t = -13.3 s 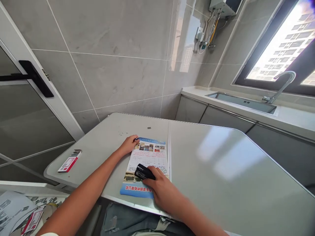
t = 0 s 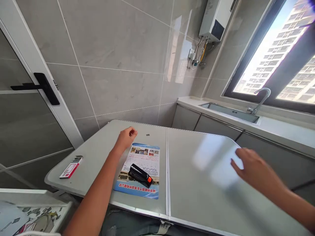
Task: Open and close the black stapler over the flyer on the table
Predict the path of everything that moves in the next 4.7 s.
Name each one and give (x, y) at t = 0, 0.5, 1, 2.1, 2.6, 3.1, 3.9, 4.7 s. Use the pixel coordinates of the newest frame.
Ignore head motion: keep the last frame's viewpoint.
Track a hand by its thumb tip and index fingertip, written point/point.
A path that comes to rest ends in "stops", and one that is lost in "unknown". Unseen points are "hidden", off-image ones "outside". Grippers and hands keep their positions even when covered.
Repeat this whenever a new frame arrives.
black stapler with orange button: (140, 176) (140, 176) (141, 181) (148, 177) (171, 181) (169, 169) (169, 158) (168, 157)
blue and white printed flyer: (141, 169) (142, 167) (143, 164) (151, 156) (169, 163) (167, 160) (168, 154) (168, 154)
left hand: (137, 133)/(136, 136) (150, 149)/(149, 149) (147, 145)/(147, 147) (149, 138)/(148, 141) (169, 145)/(170, 147) (163, 146)/(166, 147) (155, 149)/(155, 153) (161, 161)/(159, 157)

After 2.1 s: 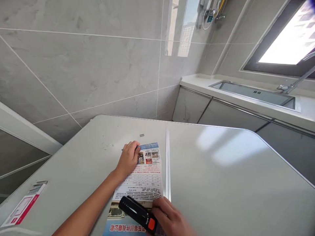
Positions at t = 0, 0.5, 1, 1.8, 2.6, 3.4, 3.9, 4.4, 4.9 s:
black stapler with orange button: (138, 214) (172, 216) (169, 201) (169, 179) (167, 174) (167, 174) (168, 174) (167, 172) (172, 168)
blue and white printed flyer: (139, 187) (168, 191) (166, 185) (166, 186) (168, 184) stops
small strip of staples: hidden hidden hidden hidden hidden hidden hidden (154, 163) (136, 147)
left hand: (140, 146)/(140, 150) (170, 151)/(171, 153) (161, 155)/(165, 155) (149, 163)/(149, 170) (159, 180)/(156, 172) (157, 179)/(155, 172) (157, 181)/(157, 168) (154, 156)/(162, 161) (139, 146)/(141, 144)
right hand: (152, 226)/(152, 220) (186, 229)/(187, 225) (177, 211)/(179, 209) (172, 189)/(170, 174) (177, 183)/(179, 178) (177, 179)/(182, 182) (173, 178)/(170, 171) (179, 190)/(170, 184) (179, 174)/(177, 168)

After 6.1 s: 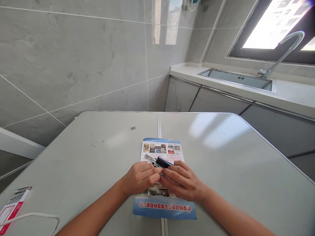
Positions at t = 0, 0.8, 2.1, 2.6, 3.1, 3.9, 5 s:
black stapler with orange button: (164, 164) (168, 168) (168, 168) (168, 170) (165, 168) (168, 163) (177, 158)
small strip of staples: (133, 128) (133, 128) hidden (149, 150) (155, 155) hidden hidden
left hand: (157, 177)/(159, 181) (137, 142)/(137, 144) (141, 142)/(143, 141) (150, 151)/(149, 151) (153, 158)/(154, 158) (153, 158)/(158, 158) (153, 161)/(158, 163)
right hand: (167, 181)/(158, 182) (192, 139)/(191, 140) (187, 141)/(184, 141) (176, 160)/(177, 160) (166, 170)/(168, 170) (171, 164)/(166, 158) (177, 160)/(174, 152)

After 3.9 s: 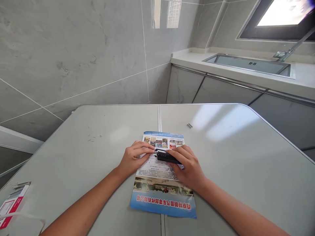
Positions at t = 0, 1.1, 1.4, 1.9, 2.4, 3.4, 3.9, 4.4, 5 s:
black stapler with orange button: (169, 157) (178, 152) (169, 170) (188, 139) (192, 136) (189, 141) (188, 142) (189, 141) (166, 162)
blue and white printed flyer: (163, 171) (163, 171) (163, 171) (163, 171) (161, 163) stops
left hand: (152, 153)/(157, 153) (151, 157)/(156, 158) (157, 167)/(157, 168) (158, 161)/(161, 154) (159, 162)/(159, 146) (159, 165)/(160, 148) (160, 165)/(160, 148) (158, 165)/(159, 148) (140, 141)/(141, 135)
right hand: (171, 159)/(166, 153) (178, 155)/(174, 147) (172, 171)/(165, 164) (187, 142)/(186, 134) (193, 137)/(190, 130) (187, 143)/(178, 136) (186, 144)/(177, 138) (188, 145)/(182, 136) (167, 169)/(169, 163)

